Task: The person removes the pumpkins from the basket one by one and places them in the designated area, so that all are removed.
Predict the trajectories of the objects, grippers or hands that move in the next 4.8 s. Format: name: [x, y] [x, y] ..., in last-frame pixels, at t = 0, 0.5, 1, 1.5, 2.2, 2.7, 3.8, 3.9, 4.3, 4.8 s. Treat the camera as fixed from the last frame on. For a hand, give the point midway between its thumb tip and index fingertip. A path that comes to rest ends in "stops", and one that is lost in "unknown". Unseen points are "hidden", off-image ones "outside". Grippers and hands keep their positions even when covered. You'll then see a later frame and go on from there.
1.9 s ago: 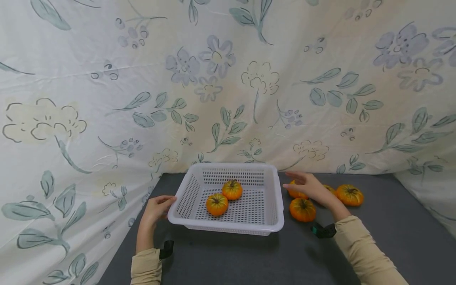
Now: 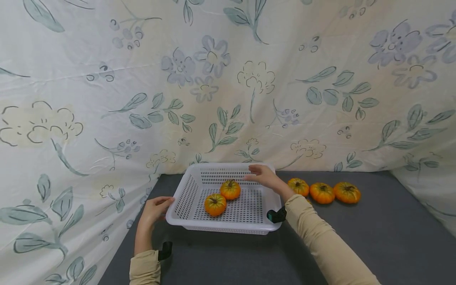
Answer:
right hand: [248, 172] [243, 178] [239, 182] [236, 187] [233, 188] [232, 191] [232, 189] [232, 188] [230, 185] [230, 182]

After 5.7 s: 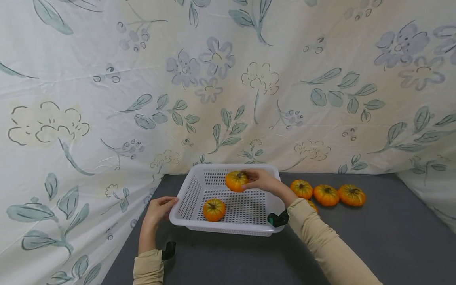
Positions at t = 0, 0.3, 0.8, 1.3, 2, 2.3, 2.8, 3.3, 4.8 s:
small orange pumpkin: [237, 181] [242, 180] [251, 181] [267, 183] [289, 188] [298, 192] [319, 199] [330, 211] [330, 212]
right hand: [243, 179] [249, 179] [259, 179] [276, 180] [299, 186] [310, 189] [331, 196] [340, 209] [331, 191]

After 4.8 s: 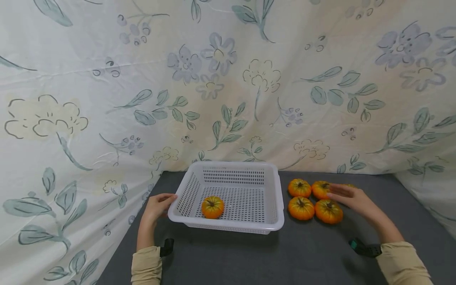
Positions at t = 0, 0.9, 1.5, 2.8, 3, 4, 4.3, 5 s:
right hand: [330, 190] [294, 174] [268, 171] [233, 180] [229, 183] [215, 199] [215, 202] [217, 203]

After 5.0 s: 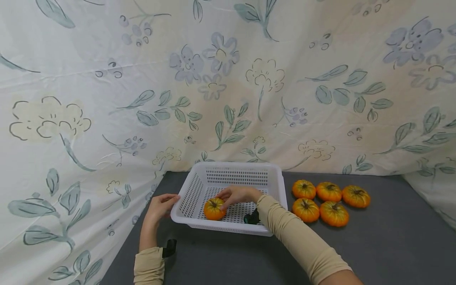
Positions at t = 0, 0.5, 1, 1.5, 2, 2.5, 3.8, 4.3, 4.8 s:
small orange pumpkin: [215, 209] [215, 205] [214, 194] [224, 185] [240, 180] [264, 180] [322, 190] [343, 197] [359, 205]
right hand: [219, 205] [219, 201] [219, 190] [230, 182] [248, 176] [273, 177] [336, 188] [358, 196] [374, 206]

